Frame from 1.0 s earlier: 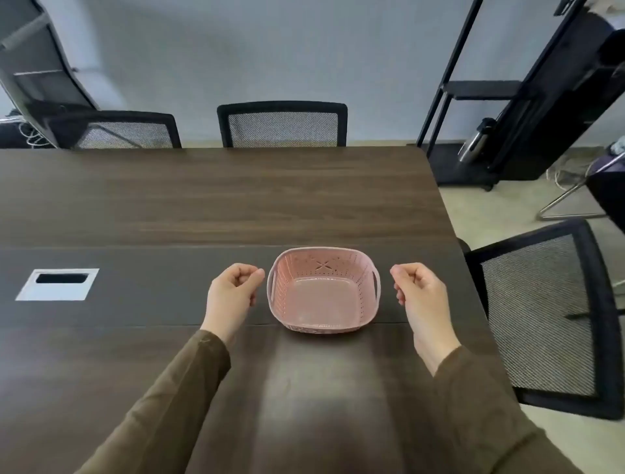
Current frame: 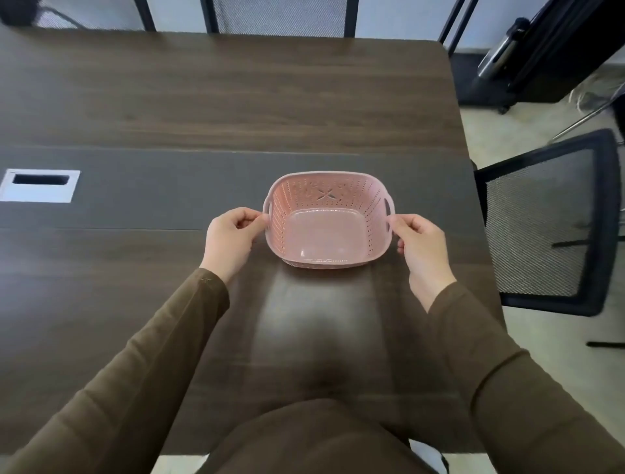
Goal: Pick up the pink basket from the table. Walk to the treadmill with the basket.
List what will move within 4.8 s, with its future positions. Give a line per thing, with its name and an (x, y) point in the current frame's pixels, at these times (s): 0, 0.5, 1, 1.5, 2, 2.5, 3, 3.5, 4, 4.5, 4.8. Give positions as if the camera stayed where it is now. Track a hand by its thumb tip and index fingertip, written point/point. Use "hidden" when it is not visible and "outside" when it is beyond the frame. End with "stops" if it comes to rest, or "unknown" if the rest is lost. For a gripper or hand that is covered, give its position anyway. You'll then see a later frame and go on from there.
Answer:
pink plastic basket: (328, 220) (337, 288) (410, 330) (460, 329) (498, 289) (563, 210) (562, 127) (586, 60) outside outside outside
left hand: (265, 215)/(267, 225) (270, 287)/(270, 295) (343, 341)/(344, 346) (398, 362)/(408, 370) (449, 329)/(451, 330) (522, 246)/(522, 248) (525, 152)/(529, 155) (559, 73)/(557, 78) (557, 5)/(562, 7) outside outside
right hand: (392, 220)/(387, 223) (408, 293)/(401, 290) (482, 324)/(472, 321) (524, 304)/(512, 303) (549, 255)/(540, 257) (606, 178)/(601, 181) (597, 107)/(603, 107) (618, 46)/(616, 48) outside outside outside

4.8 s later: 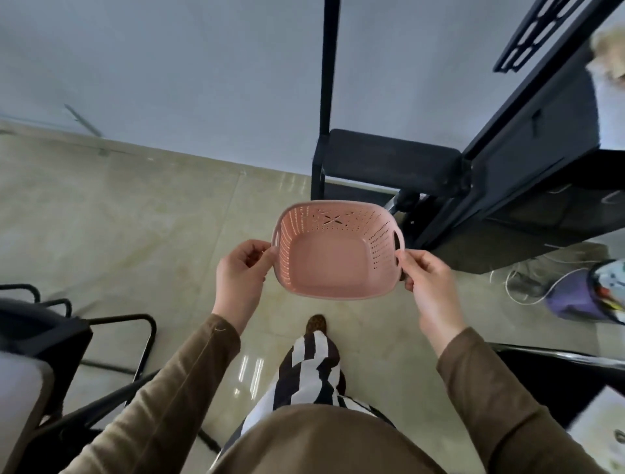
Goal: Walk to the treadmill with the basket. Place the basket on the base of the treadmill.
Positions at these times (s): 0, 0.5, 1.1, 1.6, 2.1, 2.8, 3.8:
pink plastic basket: (338, 249) (389, 175) (412, 141) (408, 136) stops
left hand: (272, 248)/(276, 253) (337, 165)/(338, 172) (371, 140)/(372, 140) (371, 143)/(371, 142) (370, 149)/(368, 149) (370, 146)/(366, 148) (369, 135)/(368, 134)
right hand: (402, 253)/(395, 254) (445, 182)/(439, 183) (455, 144)/(450, 145) (448, 134)/(442, 135) (445, 138)/(439, 136) (445, 136)/(442, 136) (448, 144)/(444, 144)

